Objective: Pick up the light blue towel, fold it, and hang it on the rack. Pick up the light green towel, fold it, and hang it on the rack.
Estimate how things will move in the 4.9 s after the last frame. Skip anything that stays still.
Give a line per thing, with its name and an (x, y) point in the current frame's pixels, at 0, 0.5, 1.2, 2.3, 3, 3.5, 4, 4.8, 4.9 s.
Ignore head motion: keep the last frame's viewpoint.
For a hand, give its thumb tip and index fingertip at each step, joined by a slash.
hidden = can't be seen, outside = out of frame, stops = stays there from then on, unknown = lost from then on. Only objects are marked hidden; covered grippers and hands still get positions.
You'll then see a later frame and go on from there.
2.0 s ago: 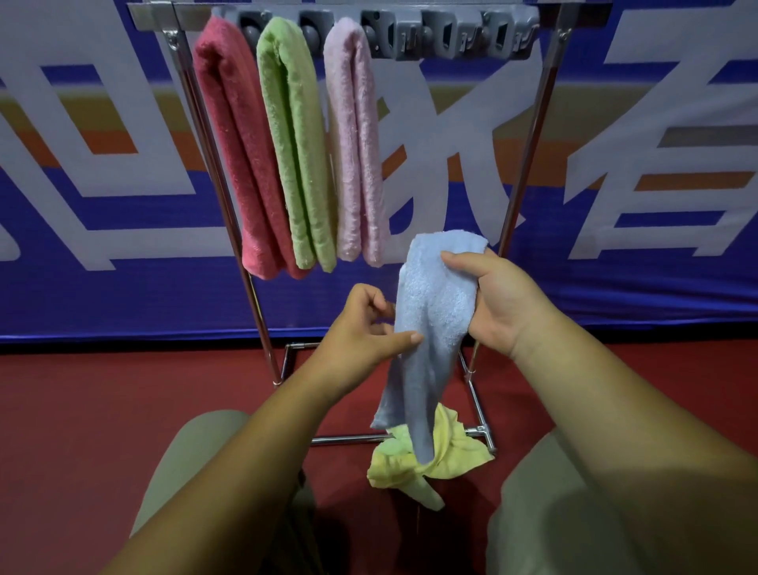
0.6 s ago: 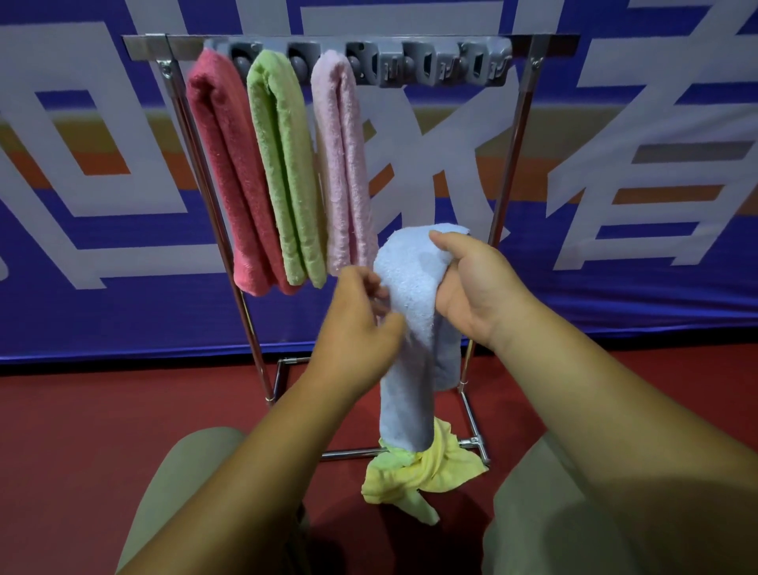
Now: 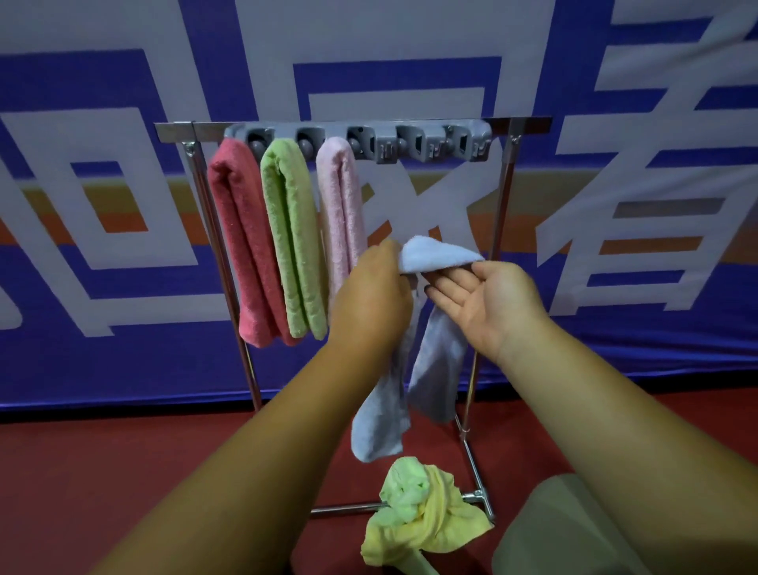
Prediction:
light blue towel: (417, 326) (423, 271) (438, 168) (392, 232) (395, 215) (391, 224) (390, 256) stops
left hand: (404, 268)/(403, 262) (421, 195)/(434, 182) (394, 161)/(386, 141) (380, 184)/(372, 183) (384, 305)/(371, 298) (382, 319)/(371, 317) (388, 384)/(377, 385) (404, 522)/(412, 509) (405, 529)/(411, 512)
right hand: (467, 272)/(446, 267) (444, 232)/(456, 231) (450, 117)/(448, 122) (413, 179)/(408, 181) (406, 302)/(409, 297) (401, 337)/(411, 329) (413, 384)/(411, 390) (436, 498)/(431, 505) (433, 500)/(428, 506)

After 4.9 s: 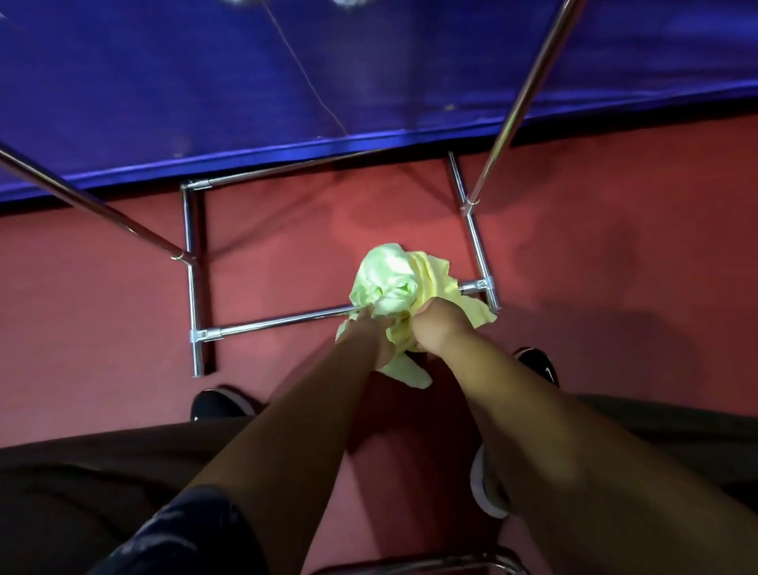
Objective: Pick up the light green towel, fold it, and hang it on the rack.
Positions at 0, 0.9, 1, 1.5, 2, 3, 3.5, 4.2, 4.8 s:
light green towel: (384, 282) (364, 283) (362, 294) (365, 534) (284, 426) (346, 469) (339, 466) (320, 491) hidden
left hand: (385, 349)/(393, 322) (365, 238)/(355, 204) (358, 244)/(346, 200) (267, 327)/(308, 290) (226, 248)/(287, 203) (294, 345)/(324, 209) (205, 239)/(236, 139) (171, 216)/(259, 206) unknown
right hand: (423, 323)/(417, 328) (391, 245)/(371, 224) (392, 187)/(377, 195) (383, 370)/(347, 302) (334, 227)/(312, 310) (310, 193)/(302, 184) (301, 243)/(255, 198) (360, 246)/(283, 139) unknown

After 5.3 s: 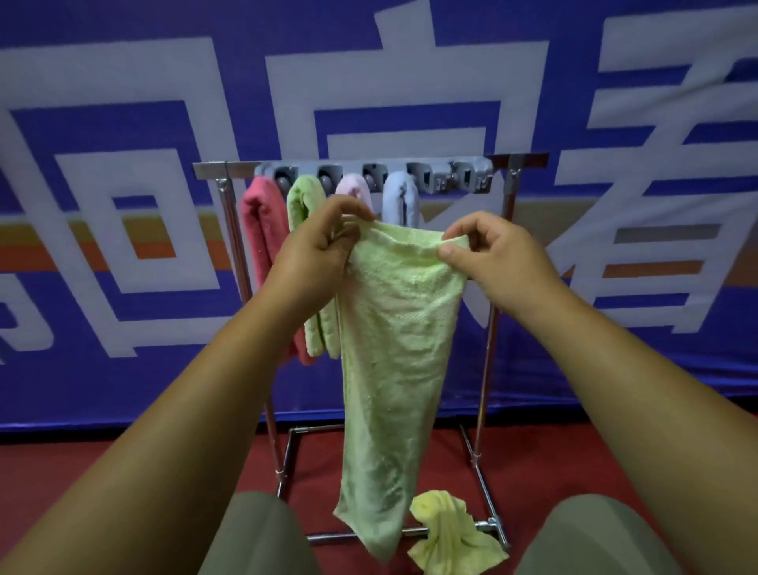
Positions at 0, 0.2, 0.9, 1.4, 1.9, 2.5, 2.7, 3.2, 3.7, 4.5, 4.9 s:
light green towel: (393, 373) (386, 365) (400, 368) (384, 357) (402, 371) (421, 411) (416, 418) (401, 418) (421, 386) (403, 371) (419, 364)
left hand: (352, 230)/(371, 219) (350, 224)/(357, 217) (336, 206)/(335, 197) (322, 190)/(336, 182) (338, 215)/(350, 219) (375, 283)/(377, 288) (394, 280)/(400, 275) (400, 273)/(409, 255) (400, 258)/(405, 240) (372, 228)/(376, 214) (415, 328)/(420, 321)
right hand: (440, 247)/(446, 244) (439, 239)/(453, 235) (443, 214)/(454, 206) (440, 197)/(432, 196) (447, 212)/(443, 212) (443, 270)/(448, 278) (429, 263)/(427, 276) (414, 265)/(398, 251) (421, 250)/(415, 250) (409, 208)/(402, 208) (425, 204)/(421, 206)

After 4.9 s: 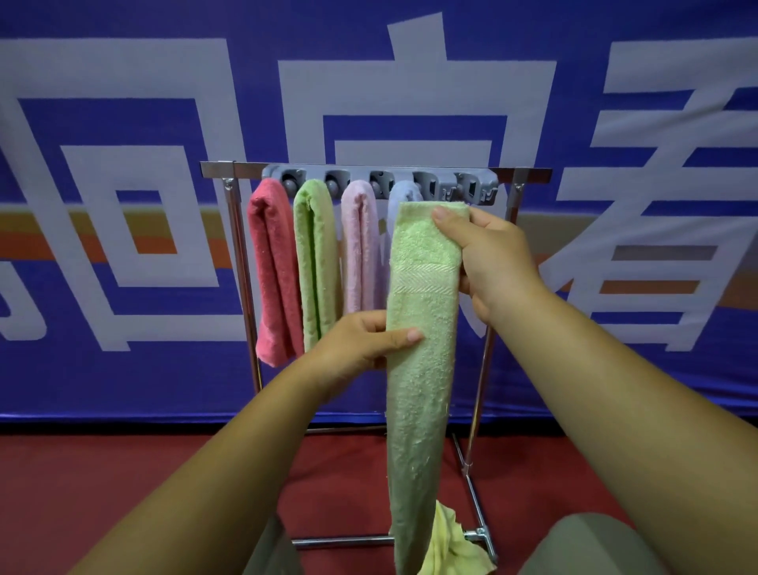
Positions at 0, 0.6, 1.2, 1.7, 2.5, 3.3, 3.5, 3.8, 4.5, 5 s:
light green towel: (419, 373) (422, 415) (409, 384) (401, 405) (417, 400) (446, 349) (433, 360) (427, 354) (470, 262) (464, 267)
left hand: (417, 337)/(422, 331) (399, 300)/(411, 308) (366, 312)/(412, 352) (394, 380)/(399, 387) (424, 346)/(420, 340) (425, 293)/(433, 281) (423, 281)/(436, 265) (423, 253)/(434, 241) (446, 177)/(447, 182) (431, 214)/(432, 218)
right hand: (433, 216)/(428, 218) (433, 317)/(402, 346) (430, 296)/(406, 300) (434, 319)/(421, 319) (472, 294)/(461, 301) (457, 355)/(449, 367) (443, 341)/(470, 363) (445, 297)/(440, 298) (508, 160)/(497, 173) (483, 201)/(482, 208)

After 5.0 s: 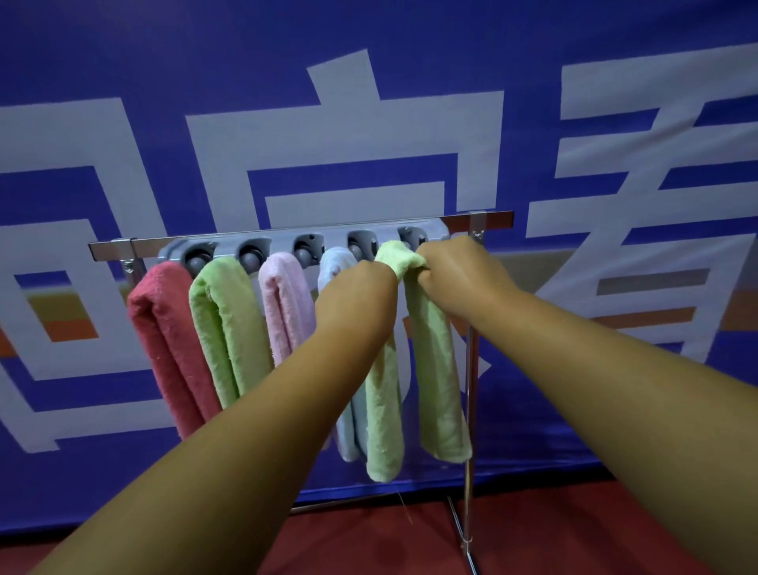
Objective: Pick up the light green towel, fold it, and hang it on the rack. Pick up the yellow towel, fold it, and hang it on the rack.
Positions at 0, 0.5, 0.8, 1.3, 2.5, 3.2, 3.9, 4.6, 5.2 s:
light green towel: (420, 344) (398, 322) (401, 329) (403, 329) hidden hidden (390, 397) stops
left hand: (369, 288)/(372, 291) (406, 380)/(383, 370) (392, 413)/(380, 411) (387, 432)/(386, 434) outside outside (383, 495)/(397, 476) (314, 544)/(320, 546) (234, 497)/(245, 513)
right hand: (431, 266)/(432, 274) (407, 340)/(411, 335) (414, 404)/(412, 401) (414, 442)/(422, 436) outside outside (398, 490)/(390, 495) outside (408, 540)/(410, 535)

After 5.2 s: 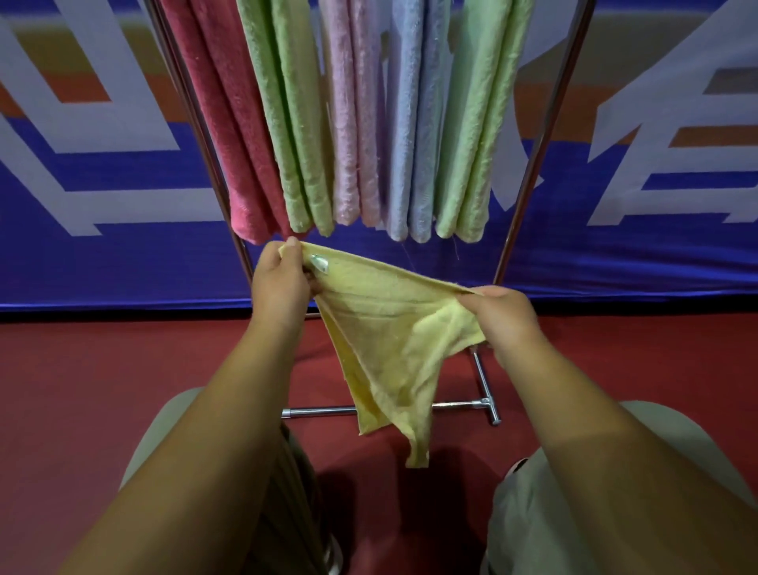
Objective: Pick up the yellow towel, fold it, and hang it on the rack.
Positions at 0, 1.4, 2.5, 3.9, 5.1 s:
yellow towel: (388, 338) (394, 338) (402, 342) (368, 270) (448, 248)
left hand: (294, 240)/(305, 256) (381, 236)/(389, 252) (395, 272)/(415, 258) (316, 189)/(333, 187) (322, 8)/outside
right hand: (454, 300)/(456, 298) (410, 234)/(424, 272) (404, 261)/(435, 236) (442, 220)/(455, 208) (540, 45)/(526, 44)

